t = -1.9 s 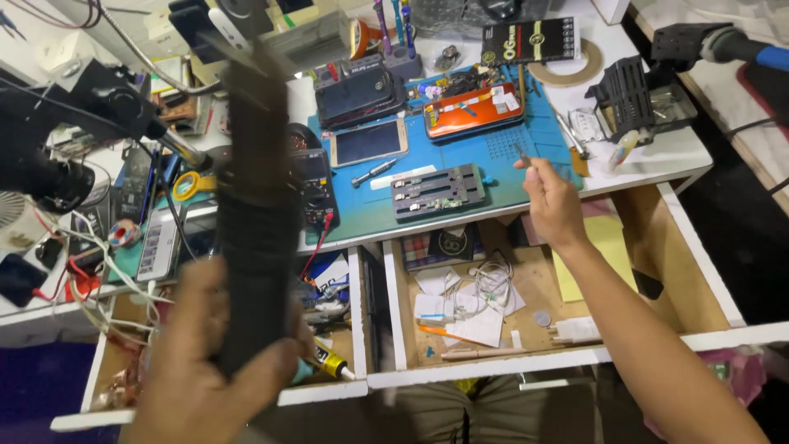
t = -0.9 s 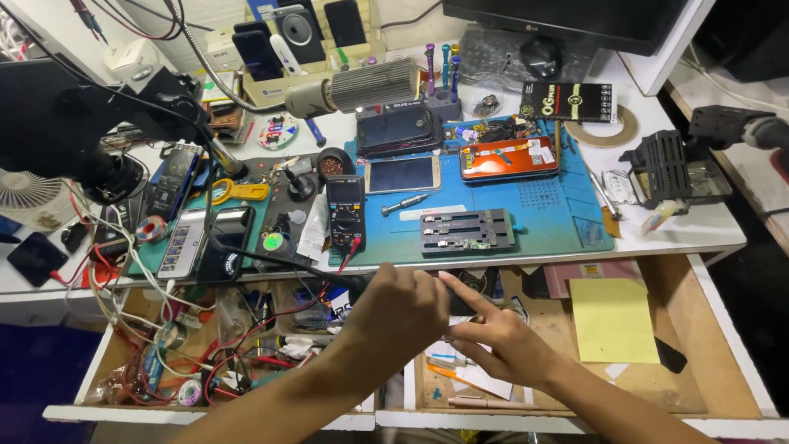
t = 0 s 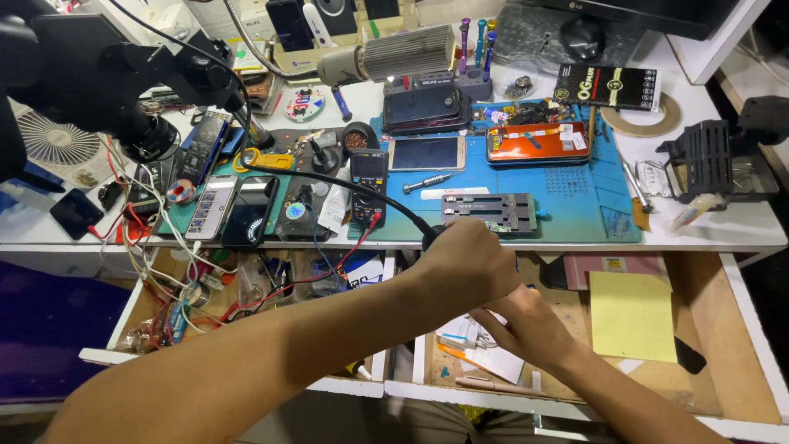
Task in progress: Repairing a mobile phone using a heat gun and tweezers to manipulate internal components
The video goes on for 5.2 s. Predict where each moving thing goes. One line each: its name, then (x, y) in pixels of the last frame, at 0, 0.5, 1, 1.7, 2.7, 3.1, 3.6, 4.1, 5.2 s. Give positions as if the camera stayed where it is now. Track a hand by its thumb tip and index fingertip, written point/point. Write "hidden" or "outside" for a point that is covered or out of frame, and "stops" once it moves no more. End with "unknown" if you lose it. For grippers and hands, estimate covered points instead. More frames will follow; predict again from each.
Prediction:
black heat gun: (434, 238) (448, 257) (466, 279) (418, 239) (409, 222) (348, 172) (352, 185) (352, 187) (345, 179)
metal tweezers: hidden hidden hidden (569, 256) (655, 209) (624, 202) (609, 202) (600, 215) (626, 238)
left hand: (478, 272)/(477, 288) (507, 278)/(508, 294) (464, 311)/(450, 237) (421, 225)/(404, 205) (454, 241)/(449, 230) (411, 191)/(389, 165) (412, 202)/(384, 172) (410, 201)/(383, 173) (402, 196)/(375, 169)
right hand: (476, 313)/(478, 309) (478, 306)/(491, 313) (473, 306)/(477, 305) (536, 263)/(542, 283) (621, 218)/(621, 224) (617, 203)/(594, 209) (599, 212)/(593, 214) (594, 218)/(596, 223) (604, 217)/(612, 221)

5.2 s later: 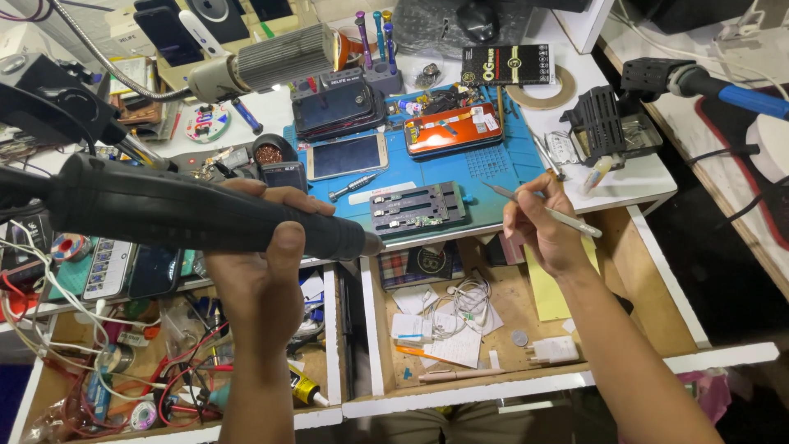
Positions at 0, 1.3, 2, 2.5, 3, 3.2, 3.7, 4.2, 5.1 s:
black heat gun: (219, 215) (420, 127) (424, 129) stops
metal tweezers: (545, 211) (506, 239) (499, 241) stops
left hand: (292, 223)/(260, 195) (440, 151)/(421, 138) (445, 149)/(423, 130) (446, 144)/(422, 135) (447, 143)/(423, 131) (446, 145)/(425, 133) (445, 145)/(424, 133) (443, 143)/(422, 130) (447, 148)/(423, 139)
right hand: (522, 195)/(530, 197) (469, 240)/(479, 243) (469, 240)/(473, 247) (467, 236)/(476, 244) stops

